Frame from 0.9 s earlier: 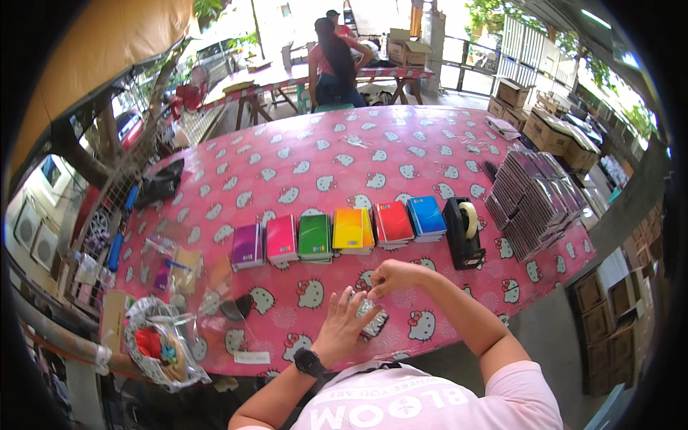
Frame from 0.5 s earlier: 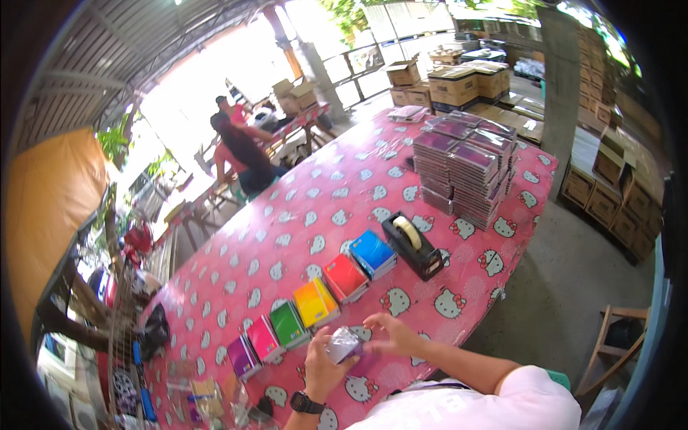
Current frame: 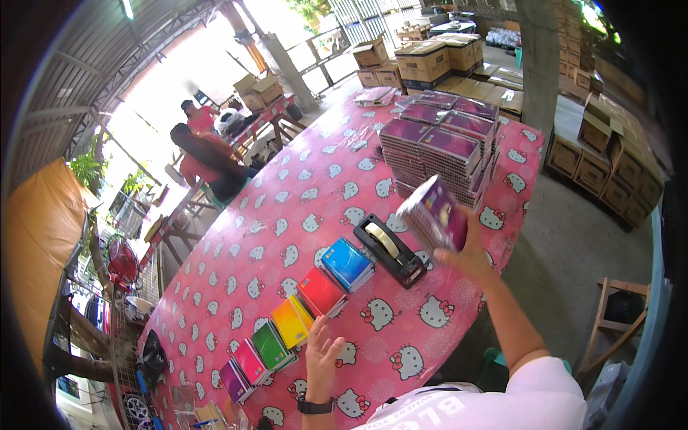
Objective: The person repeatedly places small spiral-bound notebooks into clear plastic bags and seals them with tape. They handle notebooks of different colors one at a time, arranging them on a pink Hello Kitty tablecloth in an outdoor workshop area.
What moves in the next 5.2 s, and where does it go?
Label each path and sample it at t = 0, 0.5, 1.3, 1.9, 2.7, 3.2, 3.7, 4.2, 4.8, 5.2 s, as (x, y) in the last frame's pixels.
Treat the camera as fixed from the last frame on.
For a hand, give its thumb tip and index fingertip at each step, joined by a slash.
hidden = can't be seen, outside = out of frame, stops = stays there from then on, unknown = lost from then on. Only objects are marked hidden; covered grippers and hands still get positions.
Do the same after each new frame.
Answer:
plastic-wrapped pack of notebooks: (433, 216) (400, 203) (390, 210) stops
clear plastic wrapping sheet: hidden hidden outside outside (349, 388) (331, 391) (346, 388) stops
purple spiral notebook: (233, 381) (233, 381) (233, 381) (233, 381) (233, 381) (233, 381) (232, 406) (301, 409) (326, 409) (321, 400)
pink spiral notebook: (249, 361) (249, 361) (249, 361) (249, 361) (249, 361) (249, 361) (249, 361) (237, 368) (337, 392) (341, 389)
left hand: (342, 337)/(322, 318) (318, 358)/(303, 345) outside outside (343, 402)/(320, 389) (330, 402)/(312, 389) (258, 428)/(241, 427) (290, 408)/(292, 401) (331, 393)/(325, 387) (328, 391)/(328, 382)
right hand: (433, 258)/(453, 211) (407, 226)/(407, 208) outside outside (359, 376)/(340, 368) (298, 387)/(285, 374) (253, 408)/(251, 406) (252, 372)/(238, 365) (277, 335)/(279, 314) (273, 326)/(275, 310)

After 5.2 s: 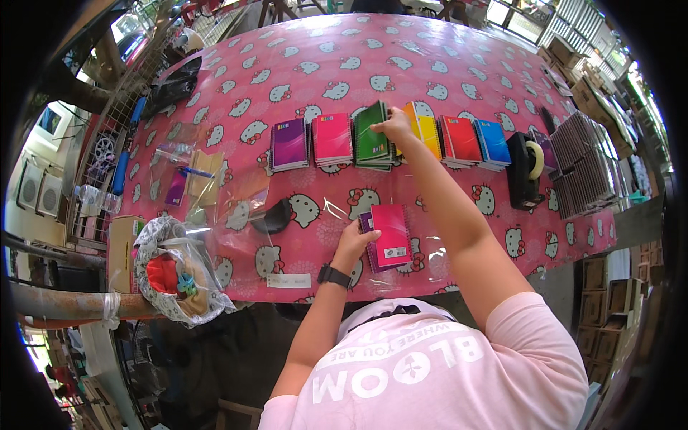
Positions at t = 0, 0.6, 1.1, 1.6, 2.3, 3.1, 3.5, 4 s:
purple spiral notebook: (367, 231) (375, 266) (378, 266) (373, 265) (375, 267) (377, 265) (378, 265) (413, 202)
pink spiral notebook: (390, 234) (394, 259) (399, 257) (393, 260) (396, 257) (396, 259) (397, 258) (407, 208)
green spiral notebook: (371, 131) (377, 225) (382, 226) (359, 232) (359, 231) (361, 215) (368, 239) (417, 220)
yellow spiral notebook: (424, 131) (397, 129) (413, 132) (380, 214) (385, 219) (409, 218) (411, 209) (411, 227)
red spiral notebook: (460, 139) (460, 139) (460, 139) (460, 139) (450, 127) (385, 220) (377, 246) (409, 235)
blue spiral notebook: (492, 142) (492, 142) (492, 142) (492, 142) (492, 142) (483, 133) (386, 218) (411, 244)
left hand: (375, 227)/(376, 219) (371, 228)/(368, 221) (378, 226)/(373, 219) (367, 224)/(366, 220) (370, 228)/(366, 219) (376, 225)/(369, 218) (365, 215)/(365, 210) (402, 255)/(384, 208)
right hand: (369, 126)/(380, 116) (401, 128)/(425, 119) (418, 130)/(430, 121) (428, 192)/(417, 181) (464, 131)/(462, 114) (484, 141)/(490, 132) (405, 228)/(412, 207) (420, 250)/(424, 194)

